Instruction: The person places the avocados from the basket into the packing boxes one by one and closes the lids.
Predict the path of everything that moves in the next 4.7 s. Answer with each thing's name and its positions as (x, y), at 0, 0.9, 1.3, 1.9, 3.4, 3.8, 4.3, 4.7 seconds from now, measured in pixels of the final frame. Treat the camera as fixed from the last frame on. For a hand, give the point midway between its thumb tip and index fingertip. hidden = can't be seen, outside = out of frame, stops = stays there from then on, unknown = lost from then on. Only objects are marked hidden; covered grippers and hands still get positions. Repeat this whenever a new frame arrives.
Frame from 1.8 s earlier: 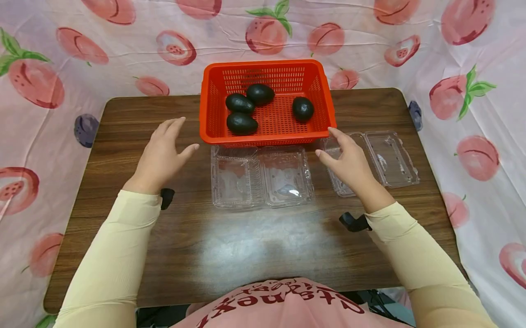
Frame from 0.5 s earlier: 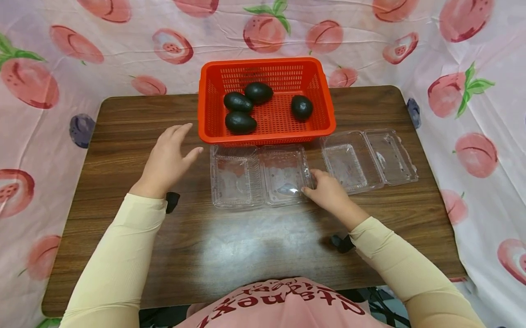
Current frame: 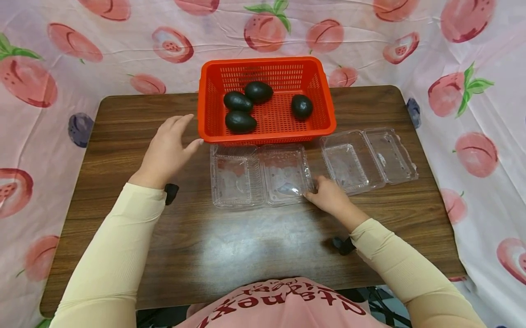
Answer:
left hand: (189, 129) (192, 115) (196, 108) (203, 97) (227, 105) (232, 111) (235, 113) (236, 116)

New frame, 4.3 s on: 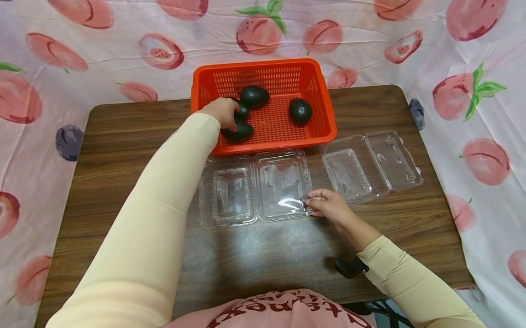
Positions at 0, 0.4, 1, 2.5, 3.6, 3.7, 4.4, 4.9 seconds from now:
dark green avocado: (237, 132) (237, 132) (239, 132) (244, 131) (247, 109) (246, 108) (233, 104) (221, 109)
left hand: (230, 121) (231, 123) (229, 126) (236, 127) (234, 109) (233, 108) (222, 104) (211, 110)

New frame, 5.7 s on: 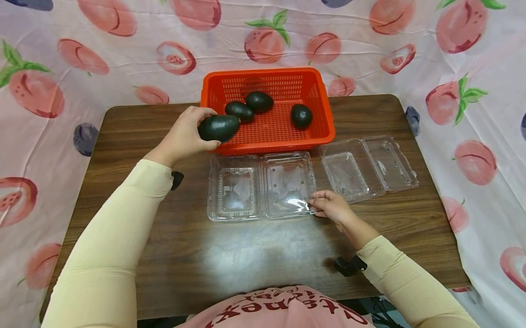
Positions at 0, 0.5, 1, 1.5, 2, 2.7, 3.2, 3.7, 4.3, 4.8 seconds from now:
dark green avocado: (219, 128) (216, 149) (217, 161) (223, 171) (228, 175) (234, 176) stops
left hand: (209, 130) (206, 150) (208, 163) (213, 172) (218, 176) (223, 176) stops

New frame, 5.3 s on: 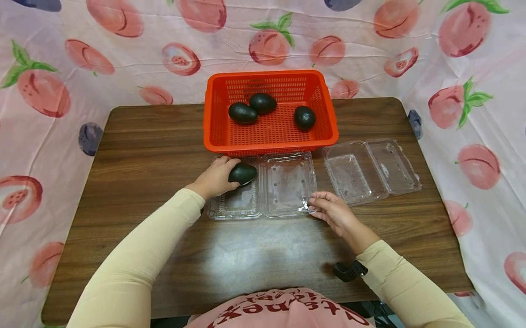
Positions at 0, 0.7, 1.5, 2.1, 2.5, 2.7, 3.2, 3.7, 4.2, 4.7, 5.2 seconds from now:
left hand: (230, 173) (228, 173) (225, 172) (226, 158) (226, 141) (227, 133) (233, 114) (234, 94) (240, 84) stops

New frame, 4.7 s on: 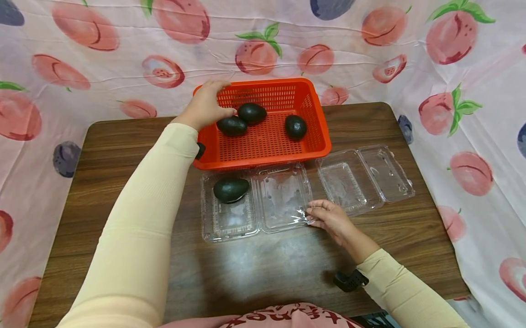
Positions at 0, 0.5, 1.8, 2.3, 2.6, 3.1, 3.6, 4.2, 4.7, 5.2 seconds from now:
dark green avocado: (232, 126) (232, 126) (232, 126) (235, 126) (235, 125) (234, 125) (234, 125) (235, 127) (239, 122) (245, 112)
left hand: (225, 98) (225, 97) (227, 116) (229, 119) (229, 121) (226, 123) (225, 123) (227, 126) (230, 123) (235, 113)

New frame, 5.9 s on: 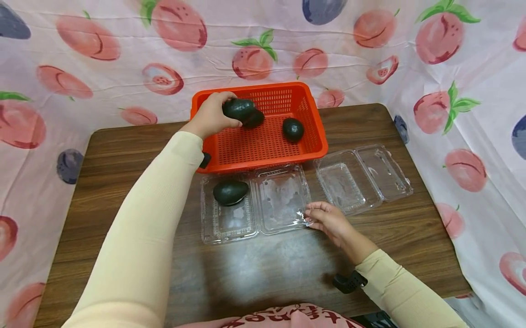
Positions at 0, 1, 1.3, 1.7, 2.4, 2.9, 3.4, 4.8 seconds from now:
dark green avocado: (238, 110) (226, 125) (225, 137) (223, 148) (222, 182) (224, 196) (225, 206) (232, 214)
left hand: (230, 113) (219, 127) (217, 139) (216, 151) (214, 183) (213, 197) (215, 207) (221, 214)

